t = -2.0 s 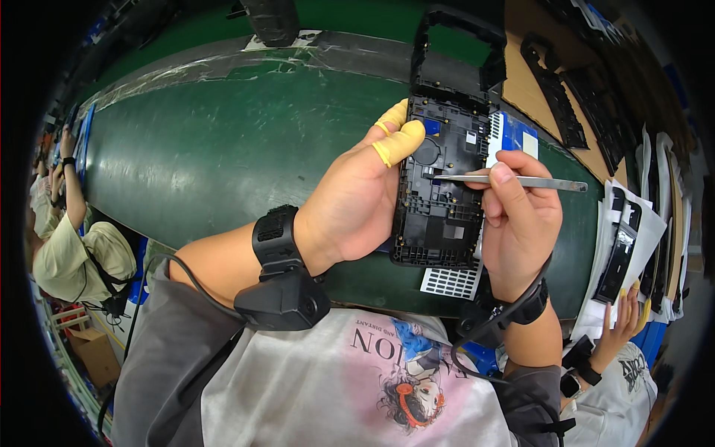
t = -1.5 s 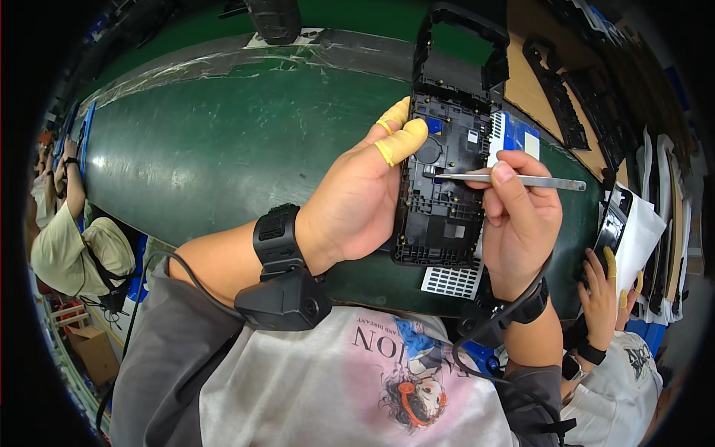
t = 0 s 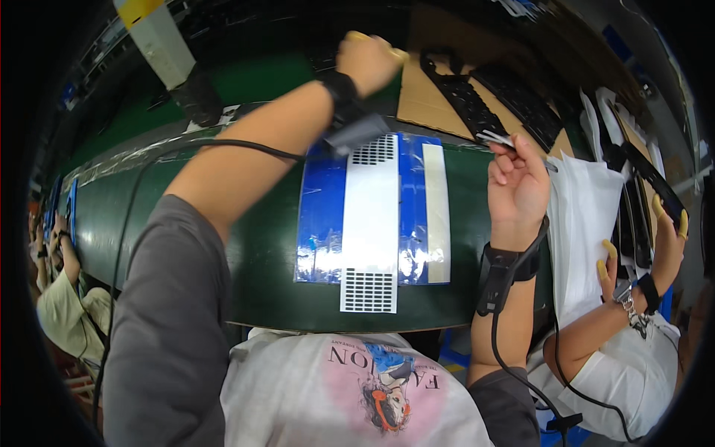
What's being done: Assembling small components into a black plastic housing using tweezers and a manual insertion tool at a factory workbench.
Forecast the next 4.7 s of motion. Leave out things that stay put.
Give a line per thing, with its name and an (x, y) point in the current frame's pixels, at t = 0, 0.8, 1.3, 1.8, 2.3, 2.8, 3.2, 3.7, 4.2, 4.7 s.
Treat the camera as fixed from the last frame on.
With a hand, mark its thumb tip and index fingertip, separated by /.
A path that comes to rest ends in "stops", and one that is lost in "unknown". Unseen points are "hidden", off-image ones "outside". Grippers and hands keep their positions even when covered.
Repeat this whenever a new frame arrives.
metal tweezers: (514, 148) (450, 152) (448, 150) (451, 152) (398, 204) stops
black plastic housing: (464, 98) (308, 130) (296, 155) (306, 161) (294, 170) stops
left hand: (398, 56)/(379, 52) (273, 110)/(294, 109) (262, 130)/(290, 135) (277, 143)/(297, 131) (284, 147)/(312, 129) (287, 150)/(311, 130) (284, 150)/(309, 131) (285, 148)/(311, 129) (285, 150)/(312, 130) (314, 181)/(309, 138)
right hand: (520, 140)/(512, 136) (432, 143)/(431, 142) (433, 142)/(430, 142) (440, 143)/(437, 139) (387, 194)/(390, 178) (387, 191)/(387, 177) (386, 192)/(387, 177) (391, 190)/(392, 176) (387, 191)/(386, 175) (385, 190)/(385, 175)

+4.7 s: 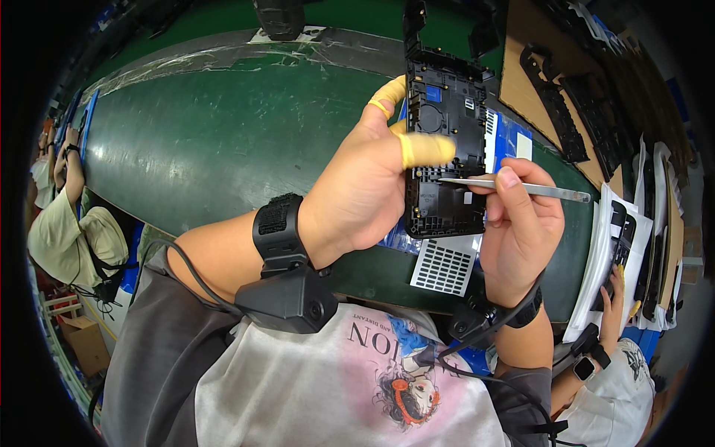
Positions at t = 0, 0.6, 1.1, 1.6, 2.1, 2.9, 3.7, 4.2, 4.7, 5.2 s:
metal tweezers: (514, 188) (558, 159) (536, 150) (533, 148) (528, 156) (514, 175) (513, 169) (515, 185) (587, 167) (586, 166)
black plastic housing: (446, 124) (440, 100) (398, 70) (414, 99) (456, 142) (457, 143) (454, 147) (452, 149) (433, 30) hidden
black plastic housing: (554, 103) (554, 103) (554, 103) (554, 103) (554, 103) (554, 103) (554, 103) (554, 103) (554, 103) (595, 119)
left hand: (448, 140)/(431, 87) (432, 142)/(411, 55) (364, 54)/(370, 33) (368, 63)/(404, 66) (429, 110)/(446, 101) (431, 113)/(449, 100) unknown
right hand: (508, 174)/(507, 159) (552, 145)/(545, 137) (524, 134)/(523, 131) (530, 137)/(527, 129) unknown

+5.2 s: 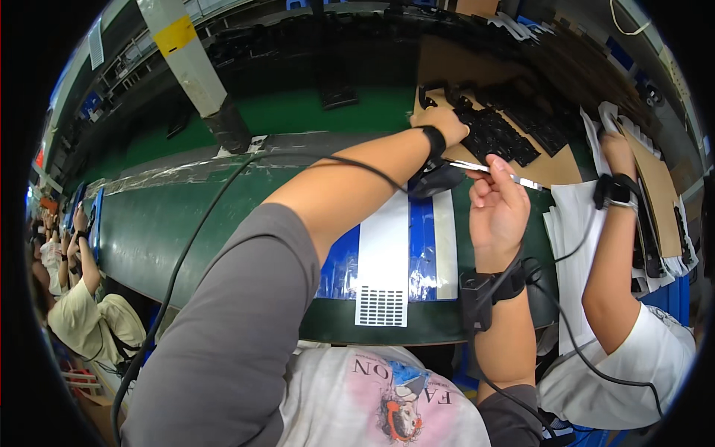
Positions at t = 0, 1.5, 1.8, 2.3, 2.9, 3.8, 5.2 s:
metal tweezers: (495, 173) (443, 185) (442, 185) (393, 240) (386, 238) (436, 165) (391, 223)
black plastic housing: (478, 129) (273, 196) (265, 198) (232, 219) (235, 218) (256, 201) (219, 216)
left hand: (465, 128)/(446, 129) (255, 179)/(277, 173) (284, 191)/(295, 176) (297, 199)/(319, 180) (291, 199)/(314, 179) (307, 234)/(298, 171) (296, 205)/(316, 180)
right hand: (499, 162)/(490, 155) (428, 178)/(427, 179) (431, 178)/(430, 173) (384, 234)/(385, 222) (375, 235)/(376, 223) (420, 161)/(419, 154) (384, 219)/(382, 206)

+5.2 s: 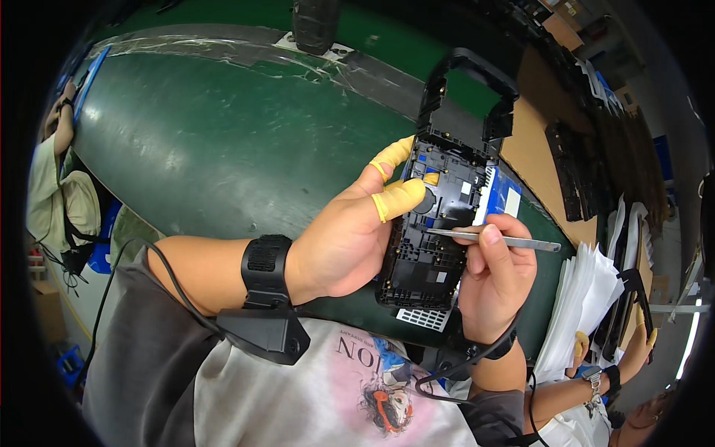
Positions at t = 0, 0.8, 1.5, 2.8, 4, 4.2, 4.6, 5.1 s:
metal tweezers: (494, 238) (491, 236) (556, 214) (517, 194) (494, 233) stops
black plastic housing: (441, 196) (433, 195) (447, 60) hidden hidden hidden hidden hidden
black plastic housing: (564, 171) (564, 171) (564, 171) (403, 158) (445, 187) (442, 186) stops
left hand: (421, 172)/(428, 141) (422, 204)/(421, 148) (455, 31)/(432, 15) (390, 90)/(414, 115) (429, 153)/(445, 135) (430, 147)/(443, 130) (428, 145)/(437, 127) (425, 221)/(438, 130)
right hand: (491, 232)/(489, 213) (481, 226)/(481, 210) (555, 198)/(551, 192) (505, 182)/(503, 179) (486, 224)/(486, 209) (481, 224)/(482, 208) unknown

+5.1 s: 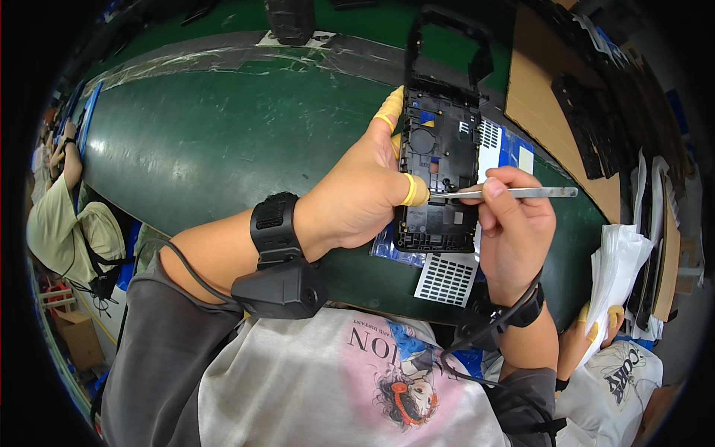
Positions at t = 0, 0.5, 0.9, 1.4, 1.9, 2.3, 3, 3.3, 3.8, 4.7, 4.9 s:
metal tweezers: (504, 193) (527, 152) (528, 153) (506, 185) stops
black plastic housing: (441, 145) (410, 111) (415, 126) (445, 158) stops
left hand: (430, 189)/(432, 94) (373, 74)/(411, 70) (382, 88)/(407, 80) (426, 123)/(440, 105) (431, 126)/(448, 108) (429, 127)/(445, 107) (428, 130)/(443, 107) (431, 133)/(445, 108) stops
right hand: (493, 182)/(491, 167) (515, 139)/(513, 134) (519, 142)/(517, 136) (498, 172)/(494, 159) (503, 171)/(496, 157) unknown

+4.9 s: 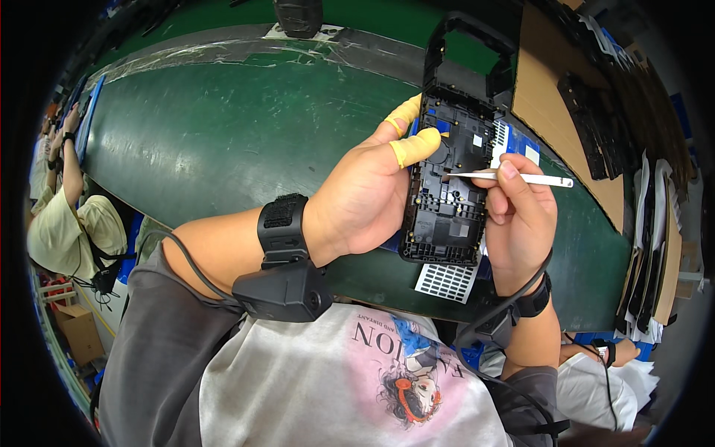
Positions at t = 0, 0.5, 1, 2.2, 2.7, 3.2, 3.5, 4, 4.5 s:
metal tweezers: (512, 178) (511, 179) (511, 179) (608, 175) (601, 183) (544, 153) (541, 156) (531, 170) (509, 195)
black plastic housing: (582, 127) (582, 127) (582, 127) (581, 128) (527, 71) (441, 128) (427, 135) (441, 136) (451, 143)
left hand: (441, 131)/(455, 103) (441, 132)/(453, 103) (446, 133)/(456, 105) (577, 126)/(560, 114) (529, 41)/(531, 50) (395, 73)/(423, 82) (393, 94)/(407, 87) (422, 108)/(430, 88) (433, 114)/(445, 94)

